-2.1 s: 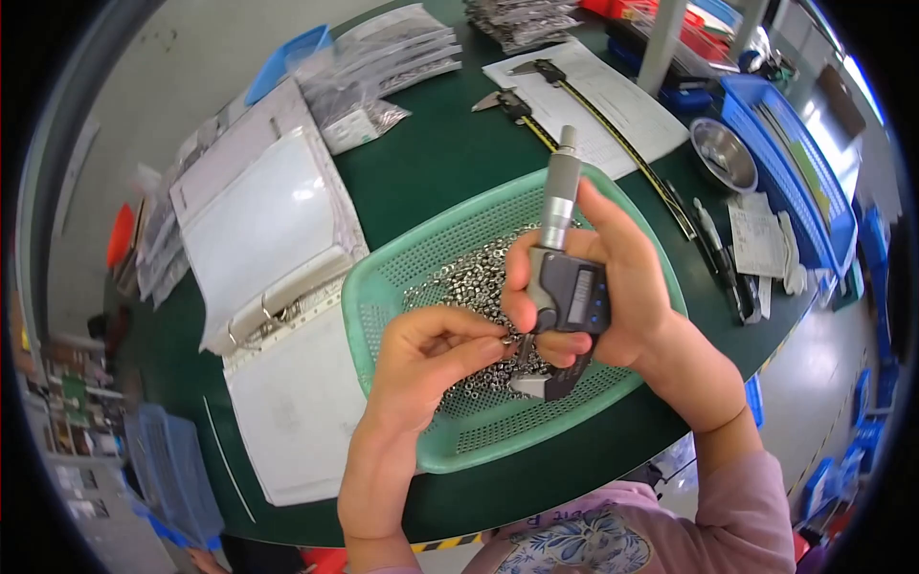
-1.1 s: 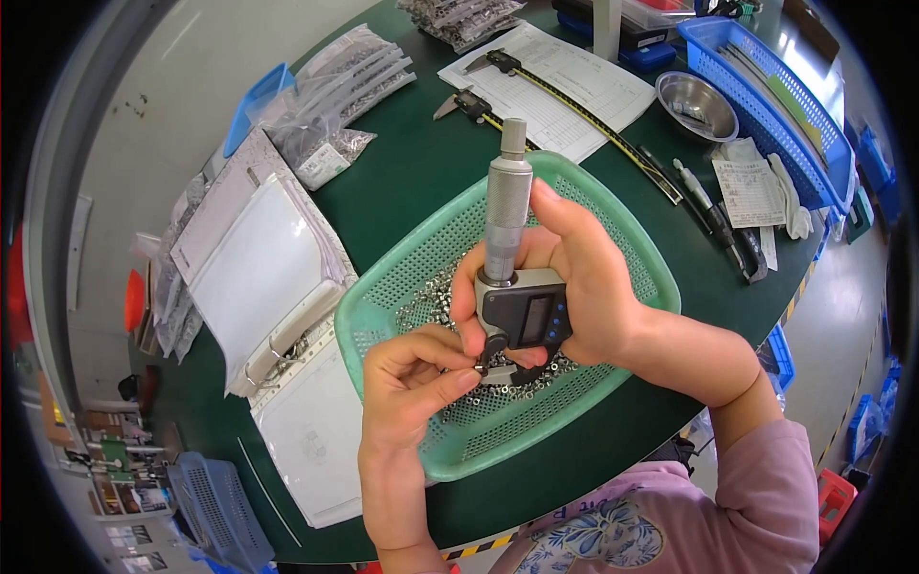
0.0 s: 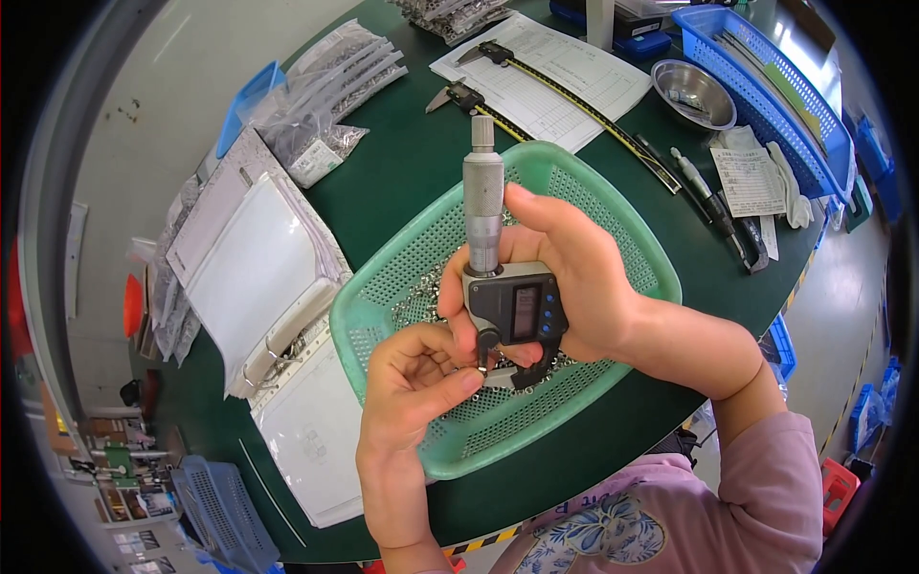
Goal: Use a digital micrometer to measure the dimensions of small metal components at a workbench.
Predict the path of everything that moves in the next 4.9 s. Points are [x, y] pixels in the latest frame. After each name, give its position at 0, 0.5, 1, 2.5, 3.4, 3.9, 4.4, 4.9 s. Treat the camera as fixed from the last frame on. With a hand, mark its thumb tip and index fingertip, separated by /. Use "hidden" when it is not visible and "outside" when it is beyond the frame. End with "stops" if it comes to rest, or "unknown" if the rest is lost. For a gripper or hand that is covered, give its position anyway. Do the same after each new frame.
small metal nut: [484, 372] [481, 369] [476, 367] [474, 370] [476, 369] [478, 374] [479, 376] [459, 349]
left hand: [475, 378]/[466, 352] [474, 375]/[463, 353] [465, 369]/[468, 355] [463, 366]/[473, 362] [464, 370]/[466, 366] [463, 372]/[472, 371] [464, 373]/[473, 369] [449, 350]/[454, 349]
right hand: [516, 179]/[449, 305] [517, 174]/[452, 302] [517, 168]/[452, 293] [513, 173]/[450, 293] [506, 173]/[447, 295] [509, 180]/[448, 295] [497, 177]/[448, 304] [508, 170]/[435, 281]

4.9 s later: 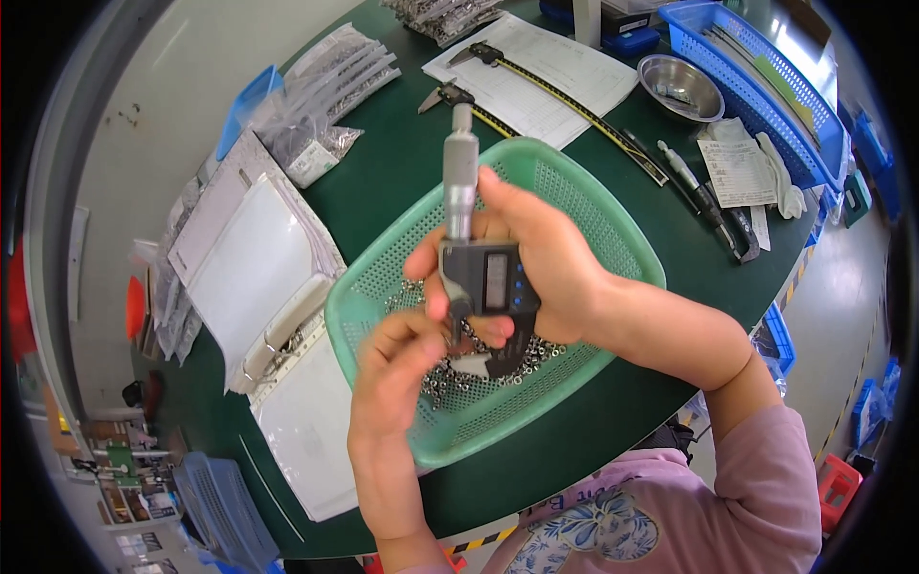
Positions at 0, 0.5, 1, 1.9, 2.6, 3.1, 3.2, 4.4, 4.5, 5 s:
digital micrometer: [477, 265] [485, 243] [480, 258] [485, 267] stops
small metal nut: hidden hidden [440, 316] [461, 354] [460, 356] [459, 353] [459, 354] hidden hidden hidden
small metal nut: hidden hidden hidden hidden hidden hidden hidden [432, 331] [444, 342] [462, 353]
left hand: [436, 339]/[442, 338] [477, 321]/[473, 317] [442, 327]/[447, 313] [449, 352]/[459, 354] [452, 355]/[461, 352] [452, 352]/[459, 352] [450, 354]/[458, 355] [423, 338]/[430, 335] [434, 346]/[442, 343] [452, 360]/[460, 353]
right hand: [487, 165]/[420, 271] [507, 155]/[438, 240] [493, 168]/[430, 257] [501, 168]/[435, 274] [486, 167]/[428, 284] [483, 170]/[430, 285] [481, 172]/[428, 285] [494, 172]/[433, 269] [493, 177]/[432, 275] [492, 171]/[434, 276]

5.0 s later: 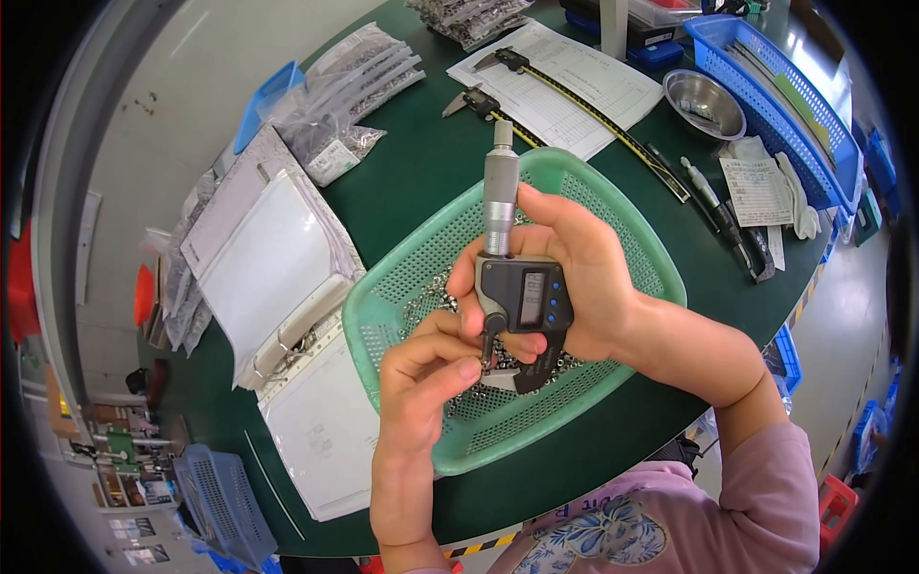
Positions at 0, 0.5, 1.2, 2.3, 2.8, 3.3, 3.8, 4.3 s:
right hand: [526, 181]/[463, 285] [516, 179]/[461, 296] [520, 188]/[455, 282] [521, 184]/[450, 281] [505, 188]/[455, 293] [514, 189]/[444, 283] [508, 184]/[457, 291] [506, 189]/[453, 288]

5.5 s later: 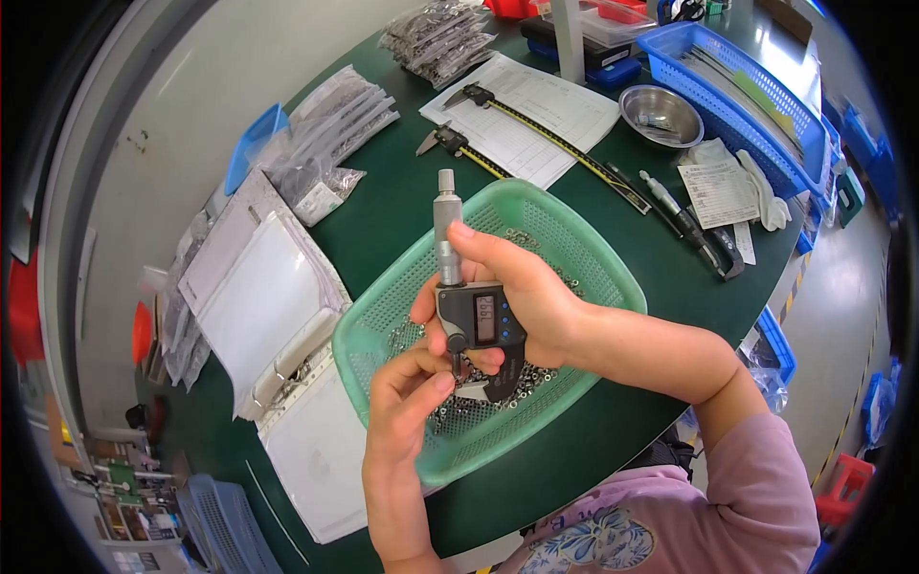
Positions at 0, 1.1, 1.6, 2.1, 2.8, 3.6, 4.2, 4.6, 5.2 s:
digital micrometer: [468, 309] [470, 307] [463, 313] [453, 312] [451, 311] [433, 305] [415, 312] [419, 314] [425, 318]
left hand: [449, 379]/[453, 381] [457, 377]/[457, 374] [443, 384]/[458, 367] [434, 381]/[452, 365] [435, 381]/[451, 366] [413, 378]/[423, 356] [398, 374]/[408, 357] [365, 367]/[365, 333] [386, 398]/[368, 336]
right hand: [461, 222]/[425, 319] [463, 223]/[430, 316] [450, 241]/[421, 323] [439, 240]/[414, 325] [440, 243]/[415, 321] [423, 239]/[401, 316] [402, 241]/[388, 316] [331, 242]/[333, 291] [406, 235]/[398, 322]

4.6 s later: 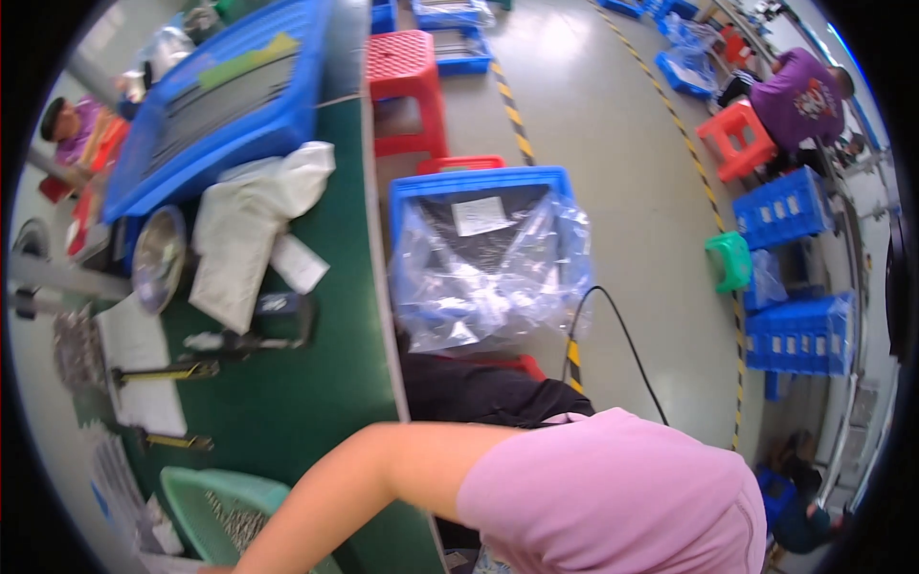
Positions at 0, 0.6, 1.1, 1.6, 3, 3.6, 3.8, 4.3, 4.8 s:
digital micrometer: outside outside outside outside [194, 520] [198, 531] [201, 537] [218, 564] outside
left hand: outside outside outside outside [263, 566]/[254, 564] [311, 543]/[302, 536] [310, 550]/[301, 545] [315, 563]/[306, 561] [323, 572]/[318, 573]
right hand: outside outside [182, 560]/outside [179, 573]/outside [142, 504]/[178, 530] [149, 513]/[185, 543] [151, 519]/[188, 549] [161, 539]/[209, 573] [164, 546]/outside

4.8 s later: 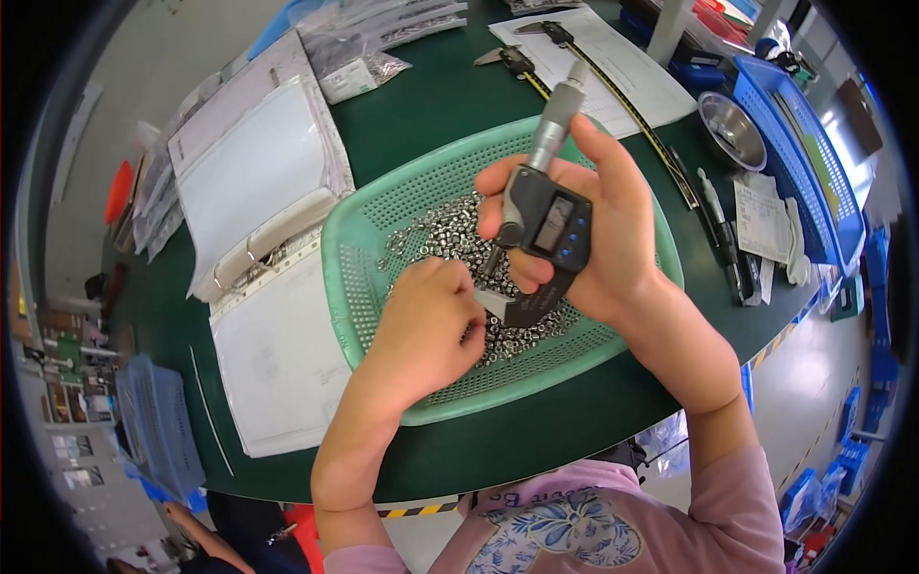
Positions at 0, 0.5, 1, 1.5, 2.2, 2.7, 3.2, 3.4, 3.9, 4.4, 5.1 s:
digital micrometer: [541, 210] [536, 234] [536, 230] [531, 234] [533, 232] [526, 231] [533, 230] [531, 234] [533, 211] [532, 210] [527, 229]
small metal nut: hidden [472, 294] [472, 310] [471, 314] [470, 311] [464, 311] [470, 310] [466, 312] hidden hidden hidden
left hand: [479, 330]/[474, 325] [460, 295]/[471, 293] [463, 306]/[472, 308] [464, 315]/[468, 309] [458, 307]/[470, 304] [454, 303]/[462, 313] [458, 302]/[466, 311] [457, 305]/[464, 313] [446, 277]/[445, 273] [488, 287]/[489, 277] [458, 314]/[464, 300]
right hand: [588, 119]/[491, 183] [576, 133]/[476, 217] [569, 130]/[480, 221] [561, 131]/[468, 224] [564, 127]/[469, 223] [557, 127]/[467, 223] [564, 120]/[474, 223] [557, 123]/[472, 228] [577, 120]/[470, 191] [582, 122]/[474, 192] [566, 132]/[469, 217]

